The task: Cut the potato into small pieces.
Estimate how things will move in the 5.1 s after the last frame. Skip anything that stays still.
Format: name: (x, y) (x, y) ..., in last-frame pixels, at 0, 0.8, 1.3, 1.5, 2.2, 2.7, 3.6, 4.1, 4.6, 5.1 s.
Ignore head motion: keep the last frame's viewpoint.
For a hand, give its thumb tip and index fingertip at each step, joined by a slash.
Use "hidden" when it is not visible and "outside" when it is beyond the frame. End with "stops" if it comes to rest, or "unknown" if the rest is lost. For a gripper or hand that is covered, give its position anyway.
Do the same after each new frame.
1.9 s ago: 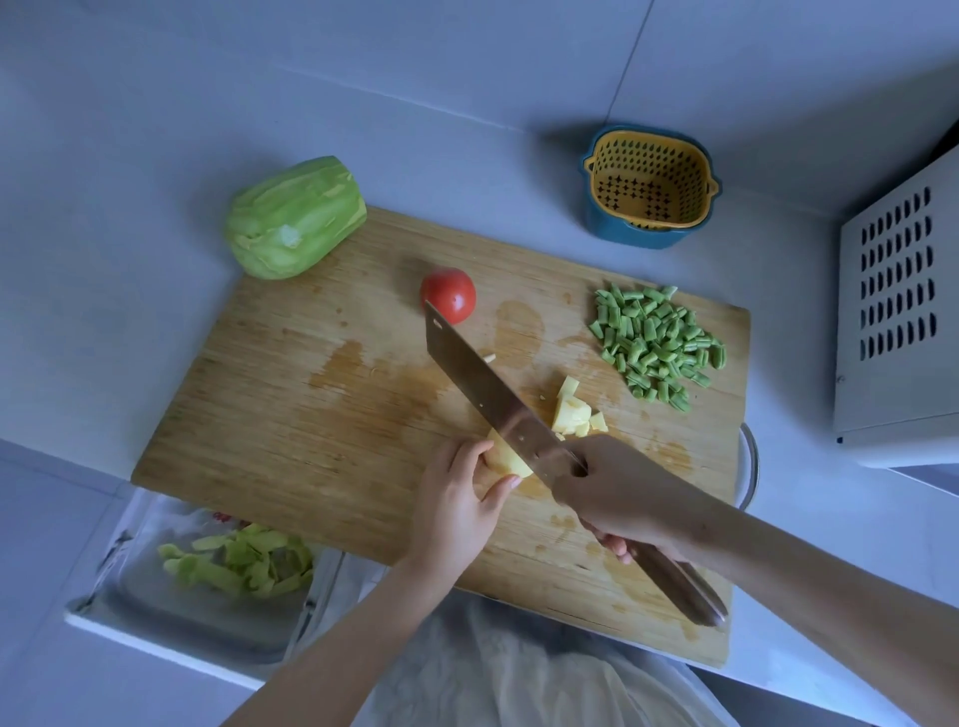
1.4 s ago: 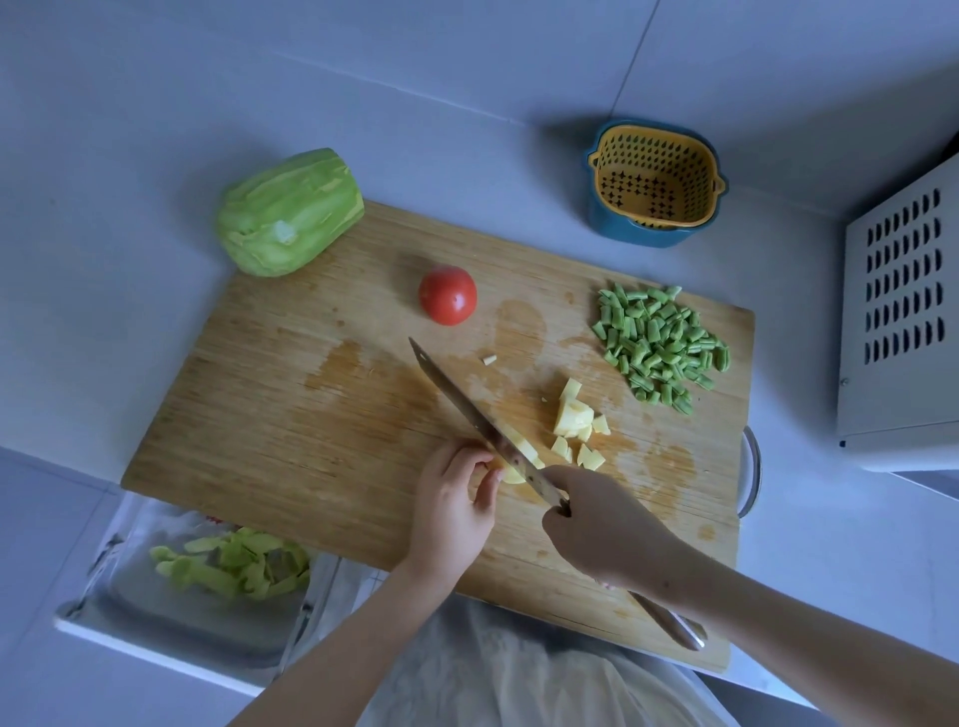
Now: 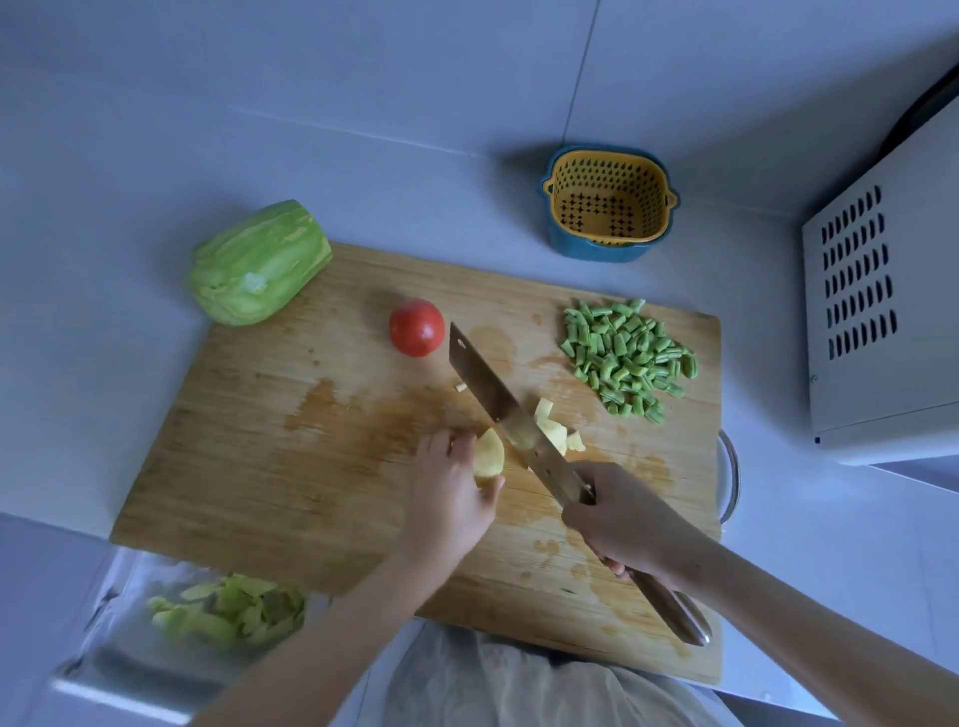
cleaver with wooden handle: (521, 429) (518, 454) (500, 448) (490, 446) (487, 455) (512, 448) (578, 498) (621, 399) (601, 398) (645, 358)
peeled potato: (487, 454) (485, 465) (479, 465) (475, 464) (462, 479) (490, 468) (520, 474) (581, 471) (581, 471) (576, 446)
left hand: (497, 487)/(470, 457) (476, 480)/(467, 448) (482, 474)/(467, 454) (486, 473)/(468, 454) (466, 474)/(460, 457) (479, 465)/(470, 440) (520, 448)/(530, 436) (500, 427)/(507, 409) (515, 382)/(558, 389) (540, 411)/(537, 424)
right hand: (572, 507)/(539, 473) (567, 522)/(537, 484) (571, 505)/(540, 492) (554, 499)/(526, 483) (555, 512)/(535, 515) (596, 523)/(534, 501) (664, 485)/(604, 451) (681, 501)/(726, 510) (624, 468)/(681, 489) (656, 426)/(710, 446)

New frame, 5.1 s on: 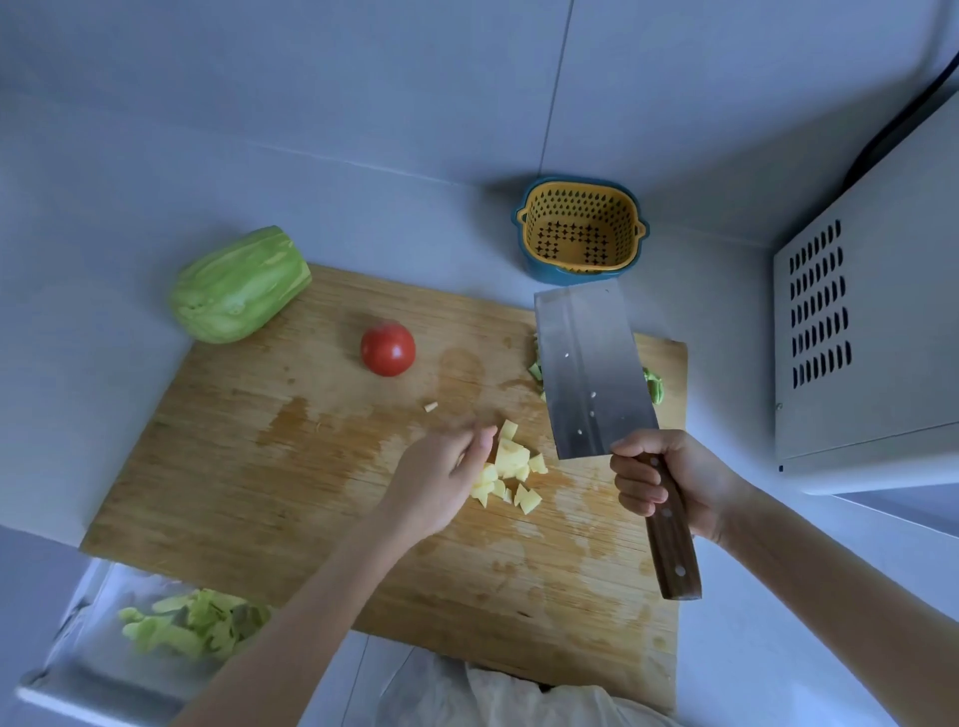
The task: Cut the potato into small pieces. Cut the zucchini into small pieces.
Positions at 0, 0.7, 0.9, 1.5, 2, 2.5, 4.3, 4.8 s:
cleaver with wooden handle: (596, 384) (634, 347) (632, 345) (609, 338) (576, 330) (499, 302) (455, 271) (476, 289)
peeled potato: (506, 469) (535, 480) (589, 514) (590, 540) stops
red tomato: (388, 349) (388, 349) (388, 349) (388, 349) (388, 349) (391, 346) (206, 388) (206, 388)
peeled zucchini: (240, 286) (240, 286) (240, 286) (240, 286) (240, 286) (240, 286) (338, 309) (377, 333)
left hand: (492, 434)/(497, 446) (557, 475)/(557, 451) (609, 514)/(611, 491) (482, 438)/(473, 405) (556, 489)/(576, 440) (410, 370)/(381, 317) (342, 255)/(341, 296) unknown
right hand: (607, 450)/(655, 471) (640, 426)/(684, 450) (639, 427)/(683, 451) (618, 421)/(663, 445) (599, 417)/(641, 428) (517, 391)/(553, 398) (471, 371)/(479, 372) (512, 385)/(514, 402)

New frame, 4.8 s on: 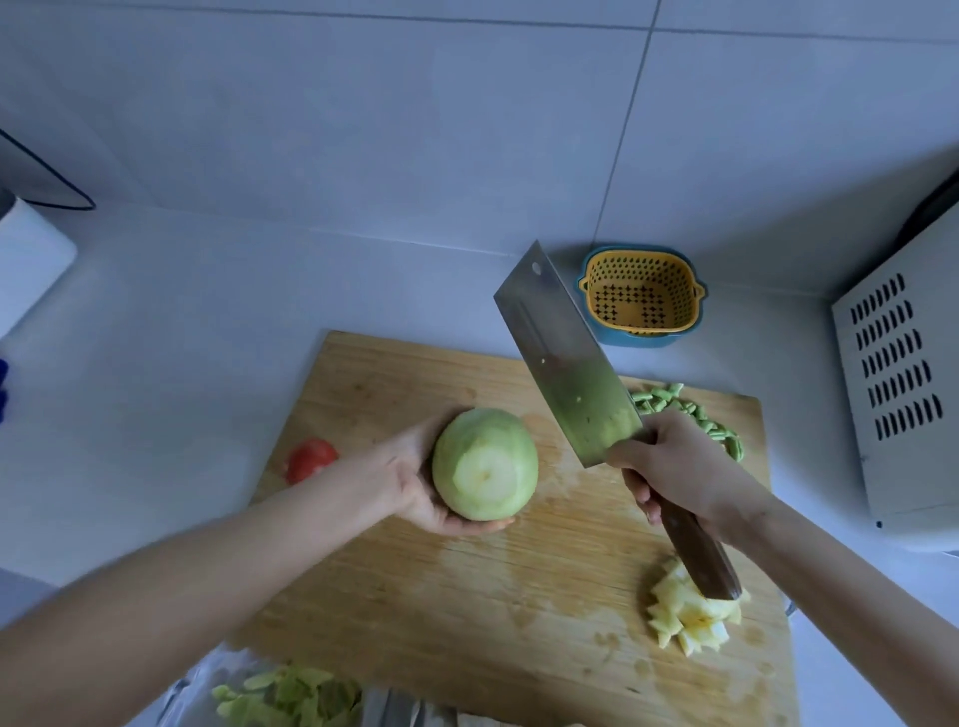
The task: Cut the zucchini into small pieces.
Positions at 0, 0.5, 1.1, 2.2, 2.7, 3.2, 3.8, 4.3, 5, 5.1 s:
cleaver with wooden handle: (572, 367) (544, 371) (528, 402) hidden (522, 423) (535, 460) (514, 450) (508, 451) (577, 407) (591, 398)
peeled zucchini: (463, 405) (504, 431) (501, 443) (498, 437) (483, 415) (486, 397) (428, 475) (382, 443) (453, 511) (458, 511)
right hand: (614, 457)/(620, 475) (603, 436)/(612, 472) (602, 454)/(621, 496) unknown

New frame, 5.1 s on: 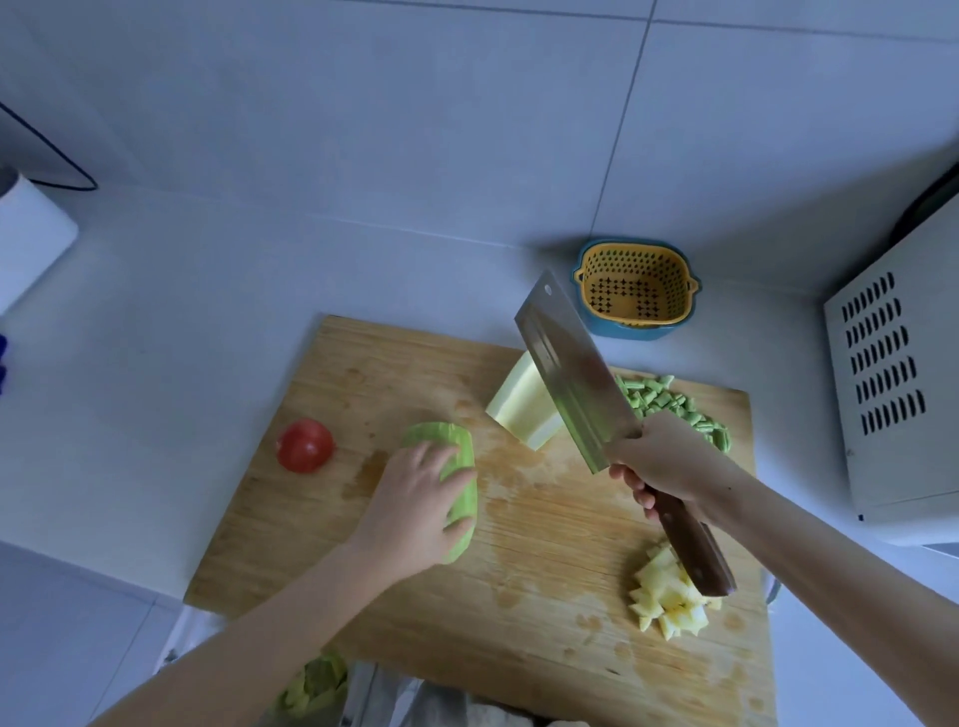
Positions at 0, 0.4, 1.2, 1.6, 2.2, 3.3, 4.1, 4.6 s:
cleaver with wooden handle: (578, 384) (642, 329) (547, 356) (548, 404) (557, 420) (485, 415) (514, 396) (578, 378)
peeled zucchini: (442, 487) (437, 459) (437, 459) (431, 481) (453, 467) (485, 435) (496, 423) (517, 427)
hollow zucchini half: (527, 400) (563, 372) (356, 366) (345, 368) stops
left hand: (477, 514)/(476, 463) (593, 418)/(571, 331) (392, 385)/(367, 315) (469, 463)/(419, 410) (482, 515)/(414, 435) (474, 481)/(440, 433) (460, 464)/(399, 414) (505, 443)/(535, 381)
right hand: (621, 461)/(615, 474) (657, 421)/(650, 436) (576, 423)/(571, 436) (573, 464)/(574, 480) (564, 481)/(573, 500) (537, 446)/(543, 467) (555, 455)/(567, 486) (610, 439)/(618, 470)

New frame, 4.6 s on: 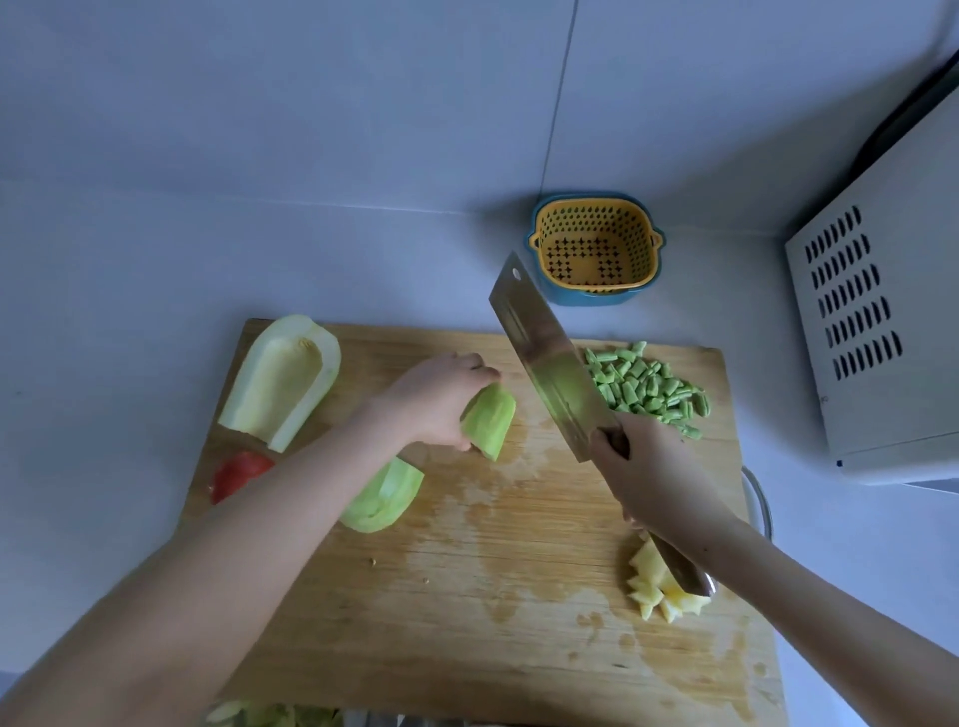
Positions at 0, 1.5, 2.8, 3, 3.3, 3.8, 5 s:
cleaver with wooden handle: (553, 367) (573, 387) (486, 424) (488, 441) (479, 432) (471, 427) (495, 444)
peeled zucchini: (489, 420) (445, 442) (474, 470) (483, 464) (480, 464) (478, 466) (469, 477)
left hand: (478, 442)/(503, 367) (477, 431)/(478, 420) (491, 507)/(447, 445) (493, 506)/(448, 449) (493, 502)/(447, 447) (491, 499)/(449, 446) (479, 502)/(439, 444)
right hand: (596, 432)/(609, 467) (614, 444)/(619, 475) (550, 479)/(572, 518) (546, 491)/(563, 526) (538, 480)/(550, 511) (546, 470)/(536, 473) (552, 506)/(564, 534)

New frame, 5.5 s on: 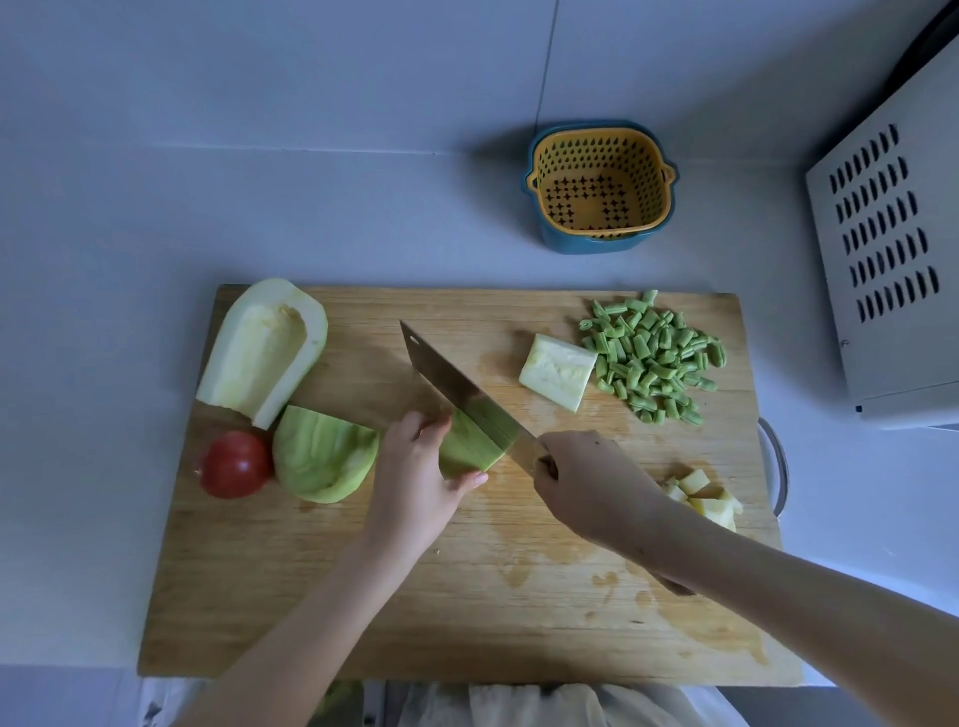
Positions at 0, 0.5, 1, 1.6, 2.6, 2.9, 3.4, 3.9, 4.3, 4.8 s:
cleaver with wooden handle: (479, 406) (474, 413) (464, 403) (458, 411) (457, 420) (453, 425) (453, 424) (532, 365) (481, 368) (485, 327)
peeled zucchini: (470, 444) (471, 442) (469, 443) (461, 457) (459, 456) (460, 455) (460, 456) (477, 415) (467, 406) (452, 421)
left hand: (484, 478)/(443, 427) (492, 479)/(443, 437) (492, 467)/(443, 428) (457, 460)/(436, 424) (455, 454)/(435, 445) (454, 453)/(436, 449) (456, 452)/(435, 445) (501, 414)/(425, 393) (466, 419)/(450, 352) (422, 365)/(425, 360)
right hand: (540, 456)/(548, 484) (546, 463)/(561, 495) (532, 455)/(542, 483) (523, 468)/(530, 490) (528, 482)/(538, 514) (522, 478)/(525, 504) (512, 490)/(494, 498) (589, 435)/(591, 461) (549, 425)/(528, 418) (527, 423)/(542, 444)

